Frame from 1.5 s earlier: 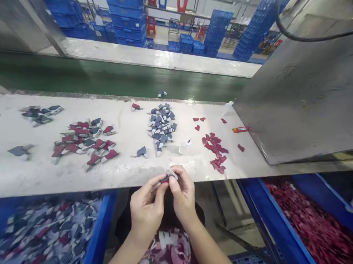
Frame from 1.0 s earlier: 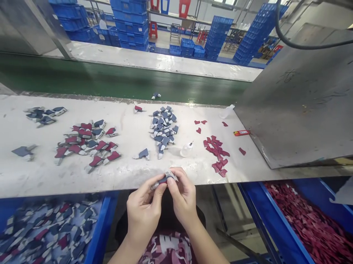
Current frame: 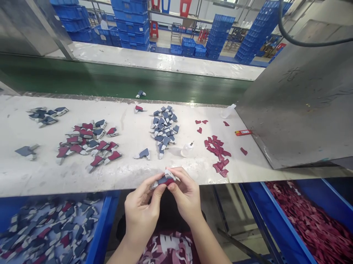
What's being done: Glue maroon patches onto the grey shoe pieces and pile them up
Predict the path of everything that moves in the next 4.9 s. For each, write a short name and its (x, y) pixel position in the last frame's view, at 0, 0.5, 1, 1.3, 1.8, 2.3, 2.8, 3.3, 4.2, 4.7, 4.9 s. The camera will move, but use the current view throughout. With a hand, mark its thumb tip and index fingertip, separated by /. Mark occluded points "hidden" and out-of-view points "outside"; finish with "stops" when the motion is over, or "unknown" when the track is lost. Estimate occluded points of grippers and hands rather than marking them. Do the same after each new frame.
grey shoe piece with maroon patch: (165, 178) (151, 152) (154, 151) (158, 152) (171, 163) (174, 171) (170, 170) hidden hidden hidden hidden
grey shoe piece: (141, 94) (141, 94) (122, 88) (120, 88) (149, 128) (173, 147) stops
grey shoe piece: (143, 154) (143, 154) (143, 154) (143, 154) (143, 154) (143, 154) (143, 154) (143, 154) (150, 170) (152, 164) (152, 164)
clear glue bottle: (187, 150) (187, 150) (187, 150) (187, 150) (187, 150) (187, 150) (187, 150) (187, 150) (178, 164) (186, 166) (187, 168)
left hand: (163, 184)/(163, 174) (148, 160)/(147, 145) (126, 85)/(123, 88) (124, 87)/(122, 93) (150, 128)/(152, 125) (157, 160)/(159, 154) (169, 174)/(165, 165) (108, 144)/(105, 133) (157, 170)/(153, 164) (124, 160)/(118, 152) (124, 160)/(119, 152)
right hand: (167, 184)/(166, 170) (157, 155)/(153, 147) (161, 146)/(155, 145) (159, 149)/(157, 146) (170, 163)/(172, 154) (163, 180)/(177, 165) (169, 173)/(167, 163) (184, 160)/(181, 152) (168, 167)/(172, 154) (177, 165)/(182, 156) (177, 167)/(183, 157)

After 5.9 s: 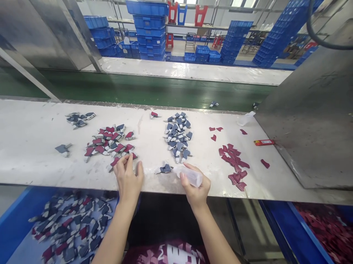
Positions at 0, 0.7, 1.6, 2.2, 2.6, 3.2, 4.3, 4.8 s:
clear glue bottle: (189, 175) (184, 173) (189, 176) (183, 177) (181, 176) (182, 176) (200, 154) (199, 154)
left hand: (140, 162)/(135, 153) (162, 175)/(158, 164) (164, 173)/(163, 169) (164, 173)/(163, 169) (164, 173)/(163, 170) (164, 173)/(163, 169) (158, 103)/(154, 98) (188, 99)/(179, 96)
right hand: (181, 174)/(183, 165) (178, 172)/(179, 166) (185, 174)/(184, 168) (179, 175)/(179, 170) (176, 175)/(177, 169) (178, 174)/(176, 169) (196, 158)/(207, 151) (236, 152)/(239, 149)

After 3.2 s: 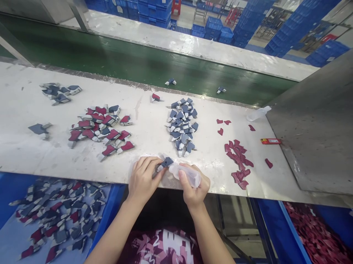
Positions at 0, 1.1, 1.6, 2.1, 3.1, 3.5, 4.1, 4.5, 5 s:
grey shoe piece: (166, 163) (166, 161) (166, 161) (166, 161) (171, 163) (185, 174) (186, 181) (190, 180) (195, 184)
clear glue bottle: (186, 174) (206, 149) stops
grey shoe piece: (221, 89) (221, 89) (221, 89) (221, 77) (214, 121) stops
maroon patch: hidden hidden hidden hidden (248, 154) (197, 189) (190, 189) (195, 190) (202, 195)
left hand: (163, 167)/(163, 163) (162, 82)/(156, 75) (196, 82)/(185, 78) (204, 89)/(198, 90) (171, 168)/(171, 162) (183, 184)/(186, 172) (185, 195)/(186, 181) (191, 193)/(189, 182) (195, 197)/(196, 188)
right hand: (181, 171)/(179, 165) (201, 153)/(214, 146) (243, 150)/(246, 147) (230, 143)/(227, 137) (248, 159)/(249, 151) (203, 187)/(200, 183) (198, 188)/(198, 187) (205, 191)/(202, 191) (208, 189)/(198, 183)

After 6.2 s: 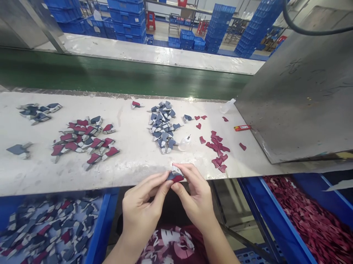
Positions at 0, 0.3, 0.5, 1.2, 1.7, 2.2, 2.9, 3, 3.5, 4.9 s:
grey shoe piece: (175, 175) (175, 172) (174, 171) (169, 176) (159, 167) (145, 160) (125, 149) stops
clear glue bottle: (184, 143) (184, 143) (184, 143) (184, 143) (184, 143) (184, 143) (197, 166) (194, 167) (187, 167) (184, 169)
left hand: (168, 184)/(171, 175) (166, 182)/(171, 174) (166, 181)/(171, 170) (168, 182)/(172, 171) (158, 171)/(158, 167) (152, 144)/(145, 136) (161, 162)/(162, 161) (163, 165)/(164, 162) stops
right hand: (174, 182)/(172, 167) (174, 176)/(171, 170) (172, 172)/(169, 170) (176, 167)/(172, 175) (161, 169)/(159, 164) (175, 156)/(176, 145) (189, 164)/(193, 156) (187, 166)/(190, 158) (180, 165)/(182, 160) (179, 166)/(178, 162)

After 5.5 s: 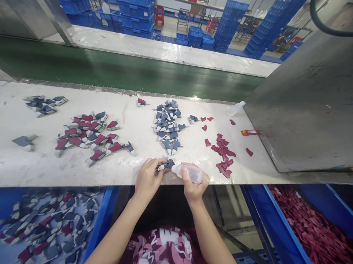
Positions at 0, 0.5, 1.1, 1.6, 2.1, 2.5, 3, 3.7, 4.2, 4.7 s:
clear glue bottle: (188, 172) (201, 173) (195, 172) (194, 156) (184, 148) stops
grey shoe piece: (168, 164) (168, 164) (168, 164) (167, 164) (162, 162) (161, 171) (170, 172) (173, 172) (174, 177) (175, 175)
maroon patch: (207, 142) (207, 142) (207, 142) (207, 142) (207, 142) (209, 143) (192, 174) (176, 173) (179, 181) (178, 181)
left hand: (165, 167)/(166, 163) (167, 167)/(166, 163) (167, 167)/(166, 163) (168, 167)/(165, 163) (163, 165)/(161, 161) (160, 174)/(158, 167) (166, 177)/(166, 166) (170, 180)/(169, 171) (175, 183)/(174, 171) (172, 181)/(174, 173)
right hand: (183, 168)/(182, 165) (198, 167)/(194, 166) (191, 166)/(188, 166) (192, 156)/(201, 156) (199, 148)/(213, 140) (207, 143)/(208, 145) (196, 175)/(194, 165) (178, 179)/(177, 180) (185, 177)/(176, 173) (180, 179)/(177, 174)

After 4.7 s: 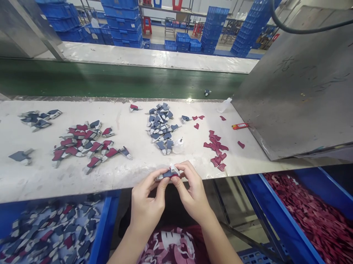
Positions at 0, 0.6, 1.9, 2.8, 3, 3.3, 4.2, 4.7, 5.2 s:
grey shoe piece: (125, 152) (125, 152) (122, 153) (74, 166) (53, 149) (68, 131) hidden hidden hidden
clear glue bottle: (178, 146) (178, 146) (178, 146) (178, 146) (178, 146) (178, 146) (181, 141) (197, 156) (180, 169)
maroon patch: hidden hidden hidden (80, 166) (57, 151) hidden hidden hidden hidden
grey shoe piece: (170, 173) (165, 171) (161, 171) (117, 151) stops
maroon patch: (173, 178) (169, 173) (160, 173) (118, 150) stops
grey shoe piece: (207, 92) (207, 92) (207, 92) (207, 92) (207, 92) (207, 92) (150, 77) (157, 151) (159, 163)
left hand: (167, 178)/(168, 171) (164, 174)/(165, 170) (126, 152)/(125, 146) (79, 161)/(78, 155) (59, 148)/(53, 143) (73, 129)/(67, 125) (151, 87)/(148, 85) (152, 151)/(156, 148) (156, 166)/(157, 162)
right hand: (174, 176)/(171, 171) (168, 171)/(165, 173) (163, 168)/(159, 169) (107, 132)/(104, 136) (81, 128)/(84, 129) (137, 156)/(132, 148) (174, 153)/(171, 138) (187, 154)/(194, 146) (174, 166)/(175, 159)

